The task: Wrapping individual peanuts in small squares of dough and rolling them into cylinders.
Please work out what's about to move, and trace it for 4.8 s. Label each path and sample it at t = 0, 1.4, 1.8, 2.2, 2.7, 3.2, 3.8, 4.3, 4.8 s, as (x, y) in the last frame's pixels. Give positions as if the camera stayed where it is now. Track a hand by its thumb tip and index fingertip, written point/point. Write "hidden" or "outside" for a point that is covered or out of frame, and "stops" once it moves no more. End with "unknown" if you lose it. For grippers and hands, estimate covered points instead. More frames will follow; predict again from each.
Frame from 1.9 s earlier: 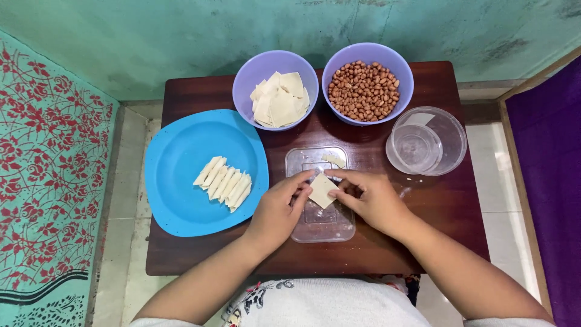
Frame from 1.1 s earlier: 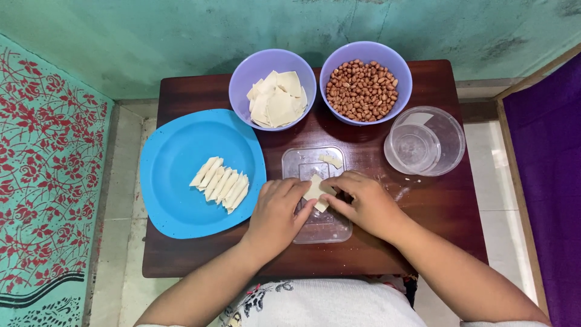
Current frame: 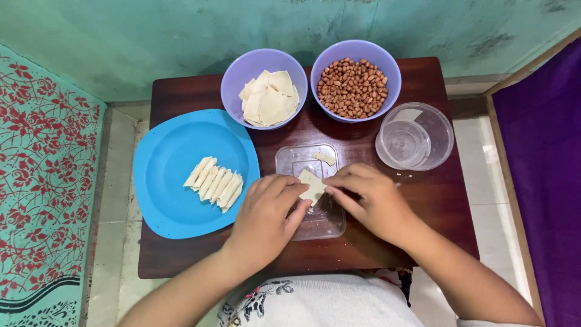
reddish-brown peanut: hidden (353, 81) (330, 178) (310, 198) (309, 198) hidden hidden hidden hidden
left hand: (309, 201)/(309, 187) (347, 85)/(345, 81) (327, 180)/(328, 176) (308, 201)/(308, 199) stops
right hand: (332, 191)/(324, 186) (361, 86)/(362, 77) (330, 179)/(329, 174) (315, 204)/(313, 200) (315, 203)/(313, 197) (314, 202)/(315, 198) (314, 209)/(320, 204) (310, 207)/(316, 206) (313, 208)/(321, 206)

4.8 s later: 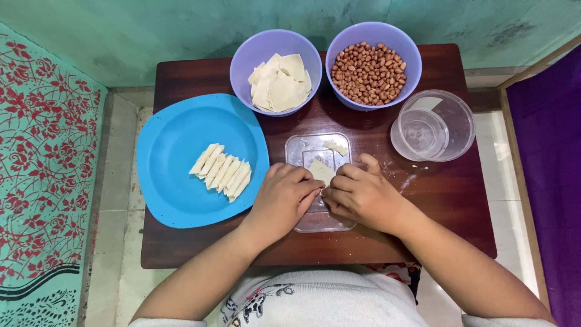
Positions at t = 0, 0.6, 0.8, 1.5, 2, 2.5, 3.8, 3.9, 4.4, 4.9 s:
left hand: (319, 190)/(320, 188) (319, 193)/(320, 185) (319, 188)/(318, 184) (320, 187)/(316, 182) (320, 188)/(316, 181) (319, 188)/(315, 182) (319, 183)/(316, 174) stops
right hand: (326, 196)/(334, 195) (324, 185)/(330, 184) (325, 182)/(329, 180) (327, 188)/(331, 184) (327, 191)/(327, 181) (327, 189)/(328, 181) (325, 180)/(325, 174) stops

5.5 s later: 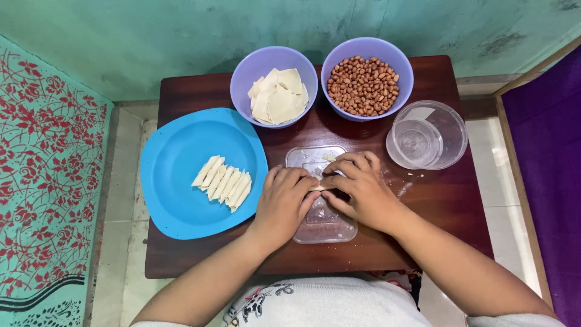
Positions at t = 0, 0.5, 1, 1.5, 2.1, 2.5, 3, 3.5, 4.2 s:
right hand: (325, 193)/(325, 185) (399, 138)/(421, 133) (383, 152)/(406, 155) (384, 158)/(408, 154) (327, 198)/(326, 181) (321, 205)/(322, 182) (326, 193)/(325, 179) (326, 184)/(327, 178) (325, 184)/(323, 176)

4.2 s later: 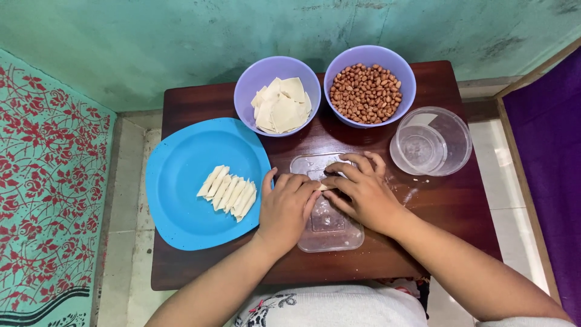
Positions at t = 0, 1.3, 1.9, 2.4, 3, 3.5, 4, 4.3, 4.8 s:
pale dough square wrapper: (323, 187) (329, 190) (328, 193) (332, 194) (297, 196) (196, 179) stops
left hand: (322, 191)/(319, 186) (327, 196)/(324, 186) (328, 199)/(325, 190) (329, 198)/(326, 192) (289, 205)/(288, 195) (190, 189)/(187, 181) (182, 184)/(183, 178) (182, 188)/(186, 183) (181, 187)/(185, 182)
right hand: (329, 193)/(327, 185) (332, 197)/(330, 186) (331, 198)/(330, 187) (330, 199)/(329, 186) (301, 205)/(292, 191) (201, 181)/(189, 176) (188, 172)/(183, 174) (192, 173)/(191, 177) (188, 177)/(183, 172)

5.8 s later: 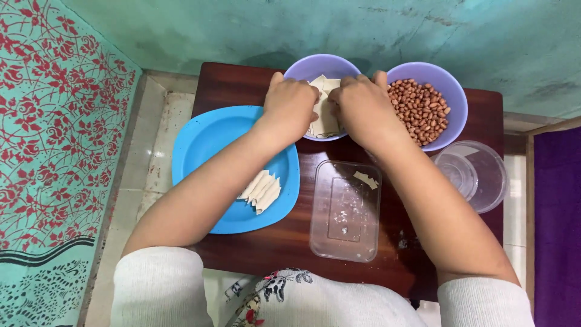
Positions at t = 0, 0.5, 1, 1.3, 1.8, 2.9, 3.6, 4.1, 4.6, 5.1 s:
pale dough square wrapper: (324, 95) (324, 99) (358, 188) (362, 206) (355, 214) (358, 206) stops
left hand: (311, 115)/(311, 104) (313, 105)/(319, 96) (335, 172)/(348, 161) (343, 199)/(355, 191) (342, 222)/(352, 219) (350, 218)/(348, 218) (350, 218)/(350, 217) (349, 219)/(349, 218) (346, 218)/(342, 220) (347, 222)/(343, 216)
right hand: (336, 107)/(335, 104) (338, 106)/(337, 102) (368, 169)/(369, 167) (375, 199)/(376, 196) (369, 226)/(371, 224) (360, 222)/(364, 217) (364, 218)/(360, 212) (358, 223)/(362, 215) (356, 226)/(362, 226) (354, 232)/(363, 230)

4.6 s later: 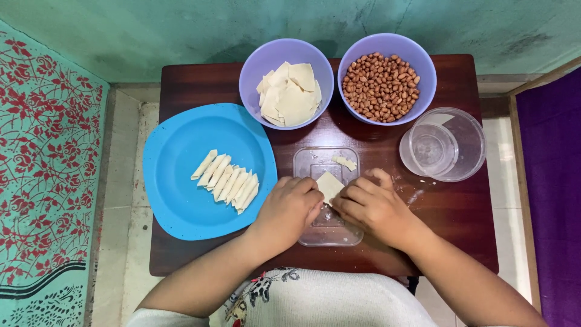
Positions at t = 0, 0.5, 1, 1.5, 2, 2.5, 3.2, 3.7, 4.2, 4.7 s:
reddish-brown peanut: hidden hidden hidden hidden hidden hidden hidden (402, 78) (331, 194) (326, 197)
left hand: (322, 200)/(320, 202) (325, 204)/(320, 199) (327, 205)/(324, 194) (322, 197)/(318, 184) (329, 207)/(324, 200) (370, 126)/(368, 123) (385, 53)/(381, 56) (401, 85)/(391, 85) (323, 200)/(326, 198) (321, 202)/(318, 203)
right hand: (333, 207)/(340, 205) (333, 212)/(342, 210) (335, 204)/(340, 198) (336, 204)/(338, 190) (340, 202)/(343, 198) (434, 91)/(435, 80) (408, 61)/(405, 57) (404, 82)/(413, 74) (335, 196)/(335, 190) (330, 201)/(332, 199)

